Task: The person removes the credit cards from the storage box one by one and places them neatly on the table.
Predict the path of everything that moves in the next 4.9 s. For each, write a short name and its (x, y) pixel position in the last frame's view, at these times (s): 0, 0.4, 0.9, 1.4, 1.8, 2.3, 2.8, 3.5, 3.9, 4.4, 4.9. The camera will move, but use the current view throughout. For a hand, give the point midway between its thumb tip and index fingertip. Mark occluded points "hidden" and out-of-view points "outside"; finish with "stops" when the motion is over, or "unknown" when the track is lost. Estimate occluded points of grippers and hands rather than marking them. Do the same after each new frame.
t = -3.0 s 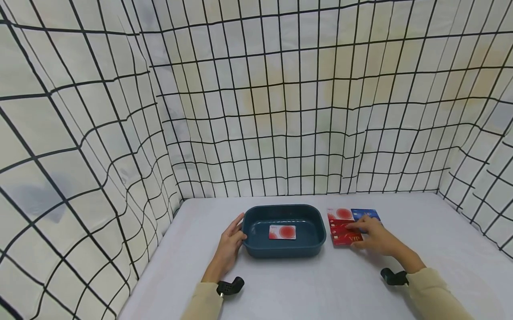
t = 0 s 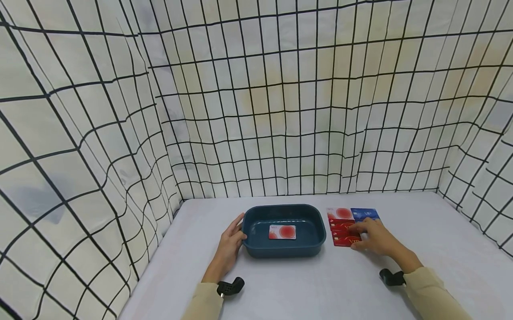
right hand: (339, 238) (338, 234) (322, 221) (284, 224) (270, 222) (269, 226) (272, 229) (275, 233) (275, 232) (272, 229) (271, 227)

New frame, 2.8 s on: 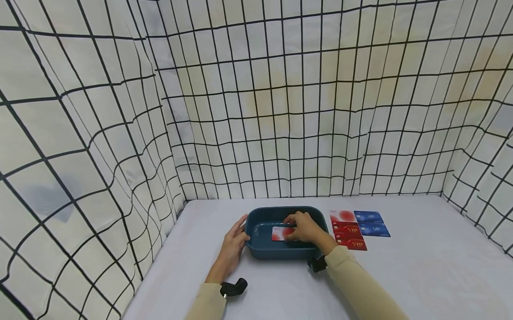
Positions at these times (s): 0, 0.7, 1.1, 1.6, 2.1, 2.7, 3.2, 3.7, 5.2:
white card with red circle: (285, 234) (286, 234) (286, 234) (284, 231) (283, 229) (282, 227) (282, 226) (281, 226) (305, 221)
right hand: (275, 231) (278, 234) (278, 234) (275, 231) (274, 228) (273, 226) (273, 225) (272, 225) (297, 221)

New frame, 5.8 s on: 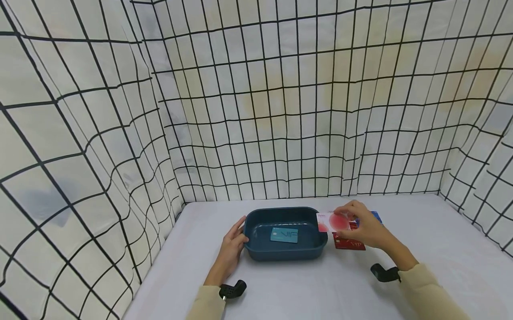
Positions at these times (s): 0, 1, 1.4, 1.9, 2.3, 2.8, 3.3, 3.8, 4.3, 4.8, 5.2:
white card with red circle: (333, 222) (366, 227) (374, 232) (380, 239) (380, 242) stops
right hand: (325, 223) (357, 226) (364, 232) (370, 239) (370, 242) (370, 242) (370, 243) (370, 243) (370, 242) (370, 242) (367, 239)

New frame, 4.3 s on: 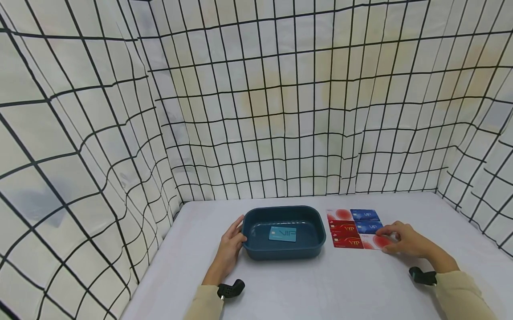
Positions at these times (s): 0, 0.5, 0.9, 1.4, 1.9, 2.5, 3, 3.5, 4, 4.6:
right hand: (368, 241) (368, 240) (365, 237) (350, 218) (308, 229) (274, 227) (270, 229) (270, 233) (274, 233) (274, 234)

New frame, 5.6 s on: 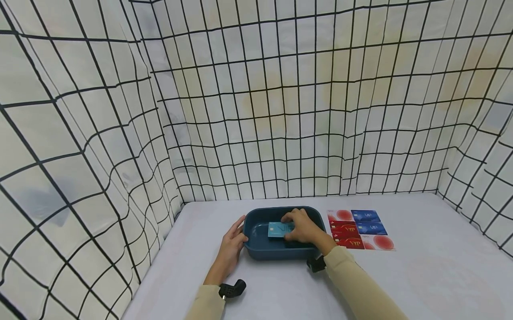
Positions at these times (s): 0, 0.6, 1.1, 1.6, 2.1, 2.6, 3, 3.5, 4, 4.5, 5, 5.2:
teal VIP card: (282, 229) (281, 229) (281, 229) (281, 228) (280, 226) (286, 222) (299, 223) (315, 225) (329, 230) (345, 235) (349, 242) (349, 247)
right hand: (273, 230) (272, 229) (271, 229) (271, 228) (271, 226) (276, 223) (289, 224) (305, 226) (319, 230) (334, 234) (339, 241) (339, 246)

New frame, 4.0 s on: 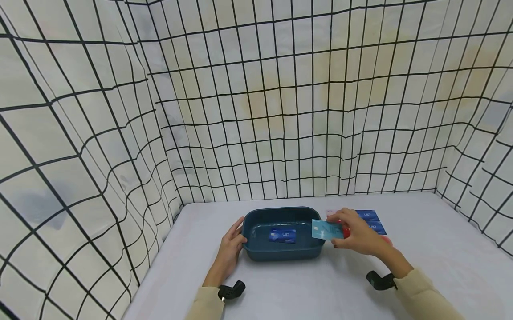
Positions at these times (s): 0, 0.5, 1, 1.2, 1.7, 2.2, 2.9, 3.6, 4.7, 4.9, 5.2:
teal VIP card: (328, 230) (344, 235) (348, 242) (348, 247) (350, 253) (351, 256) (351, 257) (351, 257) (348, 260) stops
right hand: (318, 231) (333, 234) (338, 241) (338, 247) (340, 253) (341, 257) (340, 257) (341, 255) (311, 235) (297, 232) (278, 228)

